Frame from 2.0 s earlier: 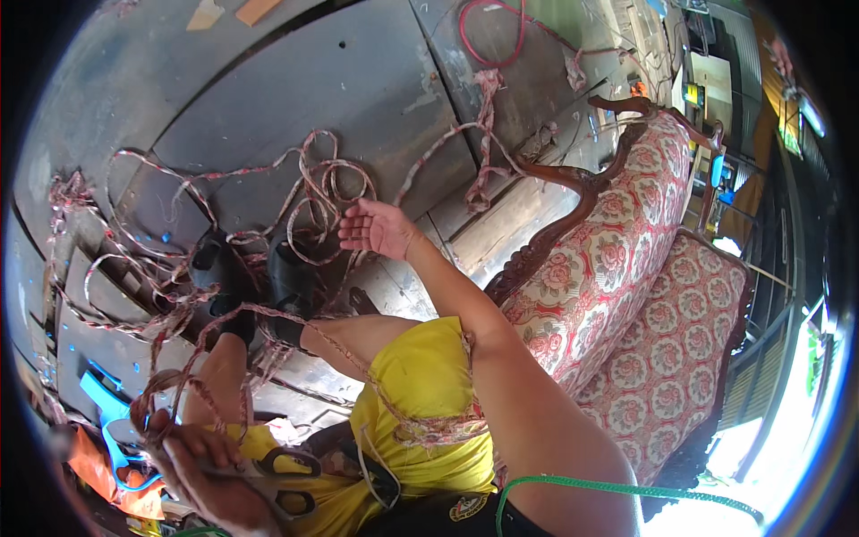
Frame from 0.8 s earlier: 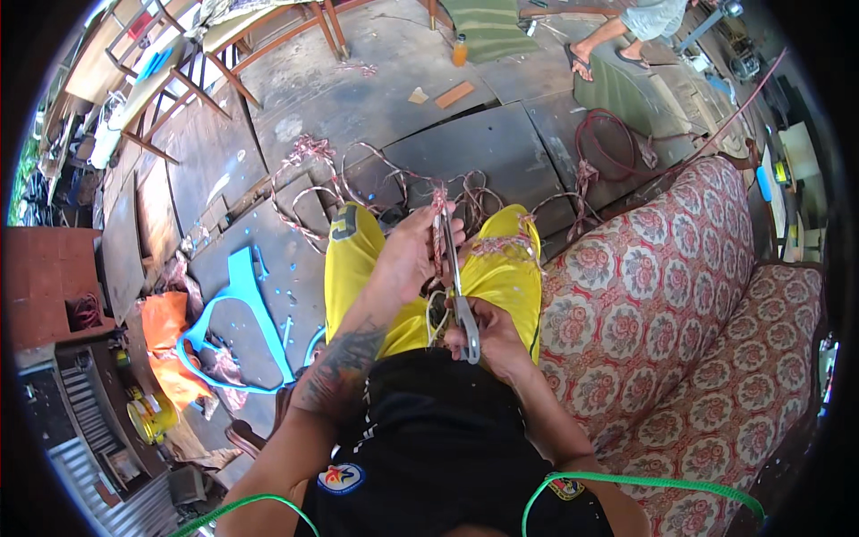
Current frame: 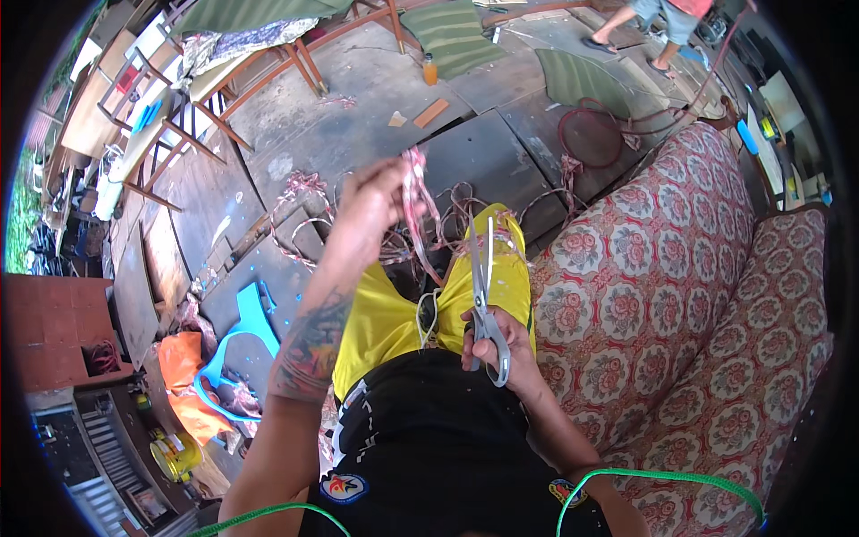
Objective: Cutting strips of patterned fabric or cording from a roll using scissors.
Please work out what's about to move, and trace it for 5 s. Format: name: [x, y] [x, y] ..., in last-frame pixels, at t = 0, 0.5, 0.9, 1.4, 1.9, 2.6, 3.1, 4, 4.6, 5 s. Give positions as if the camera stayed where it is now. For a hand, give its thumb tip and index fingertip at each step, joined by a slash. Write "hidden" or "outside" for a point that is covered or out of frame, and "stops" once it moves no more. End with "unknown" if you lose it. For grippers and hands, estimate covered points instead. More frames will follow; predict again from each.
large metal scissors with grey handles: [482, 303] [464, 320] [450, 319] [438, 305] [467, 319] [479, 342] [479, 342] [485, 352] stops
long red-and-white patterned fabric cording: [412, 188] [412, 218] [413, 231] [400, 239] [426, 263] [432, 281] stops
left hand: [406, 162]/[418, 163] [404, 216]/[410, 201] [410, 248]/[404, 212] [403, 258]/[397, 227] [420, 267]/[426, 269] [429, 286]/[436, 290] [434, 291]/[442, 299] [440, 305]/[448, 310] [439, 302]/[448, 306] [425, 285]/[434, 294]
right hand: [469, 348]/[468, 319] [459, 374]/[453, 334] [447, 380]/[444, 340] [423, 358]/[431, 325] [453, 372]/[460, 330] [465, 389]/[481, 361] [466, 390]/[480, 364] [469, 388]/[487, 375] [475, 390]/[488, 373] [478, 393]/[497, 375]

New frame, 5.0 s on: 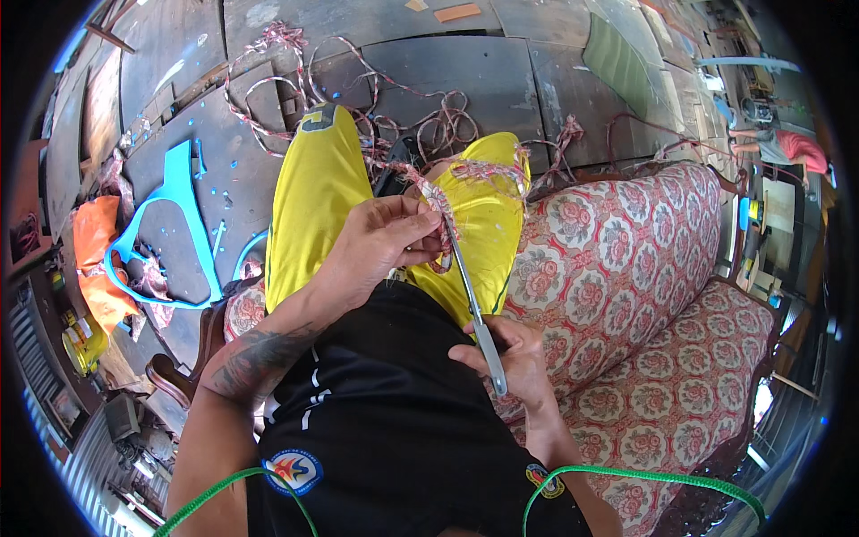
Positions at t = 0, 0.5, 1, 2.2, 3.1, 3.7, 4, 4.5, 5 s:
large metal scissors with grey handles: [474, 309] [471, 307] [470, 308] [474, 308] [472, 303] [447, 291] [451, 293] [448, 280] [452, 278]
long red-and-white patterned fabric cording: [439, 211] [437, 215] [437, 216] [443, 216] [441, 214] [422, 193] [431, 173] [431, 170] [430, 166]
left hand: [432, 209]/[436, 222] [435, 216]/[439, 232] [434, 216]/[439, 232] [441, 216]/[444, 230] [442, 218]/[446, 231] [419, 195]/[426, 204] [419, 187]/[422, 186] [419, 179]/[420, 181] [418, 172]/[419, 176]
right hand: [450, 353]/[472, 335] [445, 348]/[464, 324] [443, 348]/[466, 327] [446, 354]/[466, 326] [442, 345]/[467, 324] [435, 342]/[453, 327] [436, 345]/[450, 322] [431, 335]/[447, 310] [432, 329]/[453, 310]

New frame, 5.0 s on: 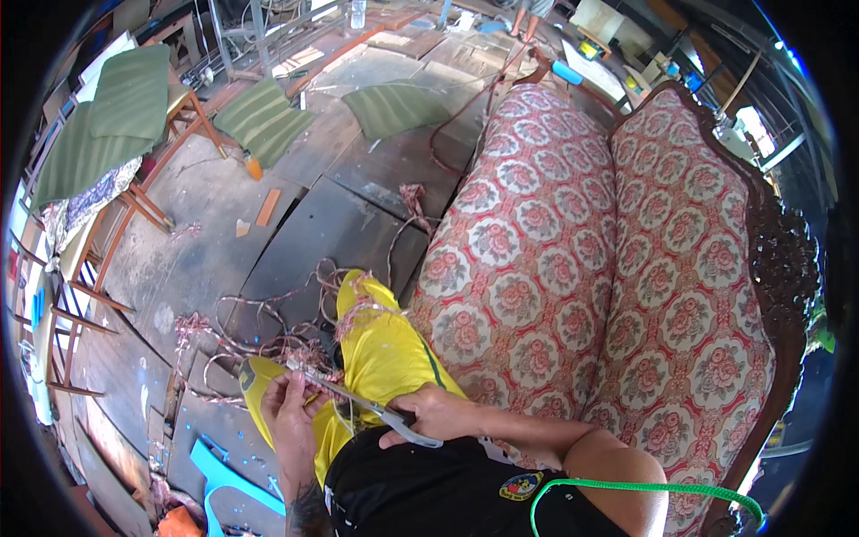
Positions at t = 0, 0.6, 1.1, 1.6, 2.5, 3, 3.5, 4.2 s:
large metal scissors with grey handles: [373, 408] [358, 411] [355, 413] [365, 411] [386, 398] [386, 398] [387, 398] [395, 400]
left hand: [295, 375]/[300, 375] [282, 384]/[286, 381] [278, 384]/[283, 379] [288, 385]/[296, 379] [308, 372]/[318, 376] [317, 374]/[326, 375] [316, 374]/[327, 376] [302, 372]/[317, 377]
right hand: [386, 447]/[399, 422] [376, 449]/[391, 424] [373, 453]/[390, 426] [383, 451]/[389, 424] [398, 443]/[398, 416] [395, 443]/[397, 415] [391, 440]/[399, 415] [403, 441]/[409, 416]

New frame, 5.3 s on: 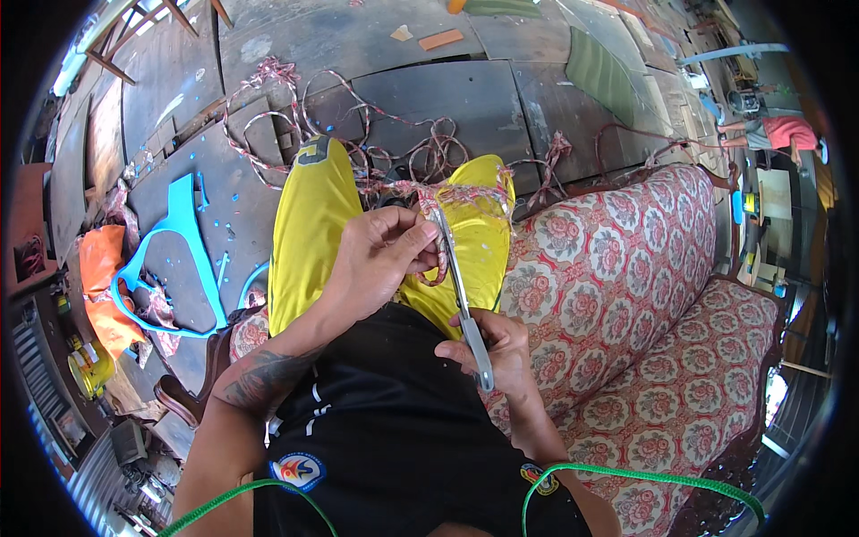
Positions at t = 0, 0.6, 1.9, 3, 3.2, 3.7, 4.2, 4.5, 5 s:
large metal scissors with grey handles: [463, 305] [461, 307] [461, 307] [439, 285] [434, 281] [405, 283] [409, 260] stops
long red-and-white patterned fabric cording: [431, 215] [427, 210] [432, 214] [415, 183] [408, 178] [390, 178] [386, 159] [385, 154] [367, 145]
left hand: [431, 224]/[434, 233] [418, 208]/[426, 220] [427, 222]/[432, 232] [394, 185]/[399, 185] [391, 185]/[395, 184] [363, 175]/[376, 172] [361, 164]/[372, 161] [362, 157]/[367, 155] [349, 149]/[355, 142]
right hand: [436, 349]/[457, 329] [438, 355]/[457, 329] [435, 348]/[455, 328] [423, 334]/[441, 314] [418, 329]/[439, 313] [395, 325]/[418, 311] [395, 312]/[420, 292] stops

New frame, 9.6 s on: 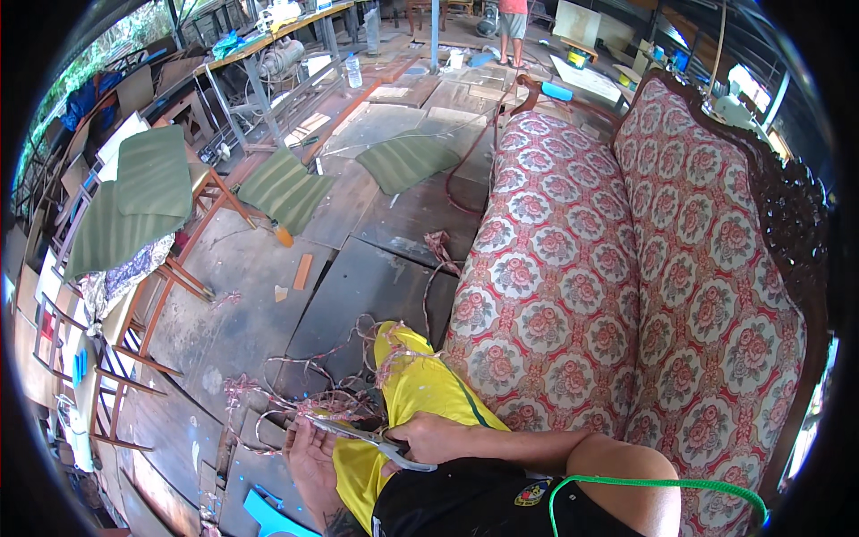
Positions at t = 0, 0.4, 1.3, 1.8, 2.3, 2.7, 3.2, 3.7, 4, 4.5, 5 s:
large metal scissors with grey handles: [370, 438] [374, 436] [368, 434] [383, 419] [395, 410] [392, 414] [394, 415] [396, 417] [405, 419] [418, 434] [436, 407]
long red-and-white patterned fabric cording: [307, 408] [309, 404] [305, 403] [306, 381] [320, 379] [323, 385] [323, 388] [323, 390] [325, 390] [347, 405] [301, 401]
left hand: [301, 421]/[304, 416] [302, 417]/[304, 416] [298, 416]/[301, 413] [302, 393]/[308, 382] [315, 385]/[325, 383] [325, 392]/[330, 389] [325, 394]/[333, 391] [322, 395]/[334, 392] [313, 393]/[326, 383] [322, 396]/[335, 386] [218, 444]/[218, 431]
right hand: [388, 474]/[394, 446] [390, 474]/[394, 446] [383, 472]/[399, 447] [392, 457]/[391, 429] [407, 457]/[402, 424] [401, 459]/[399, 426] [400, 456]/[403, 431] [402, 456]/[406, 433] [415, 455]/[416, 431] [430, 467]/[432, 449] [447, 447]/[451, 434]

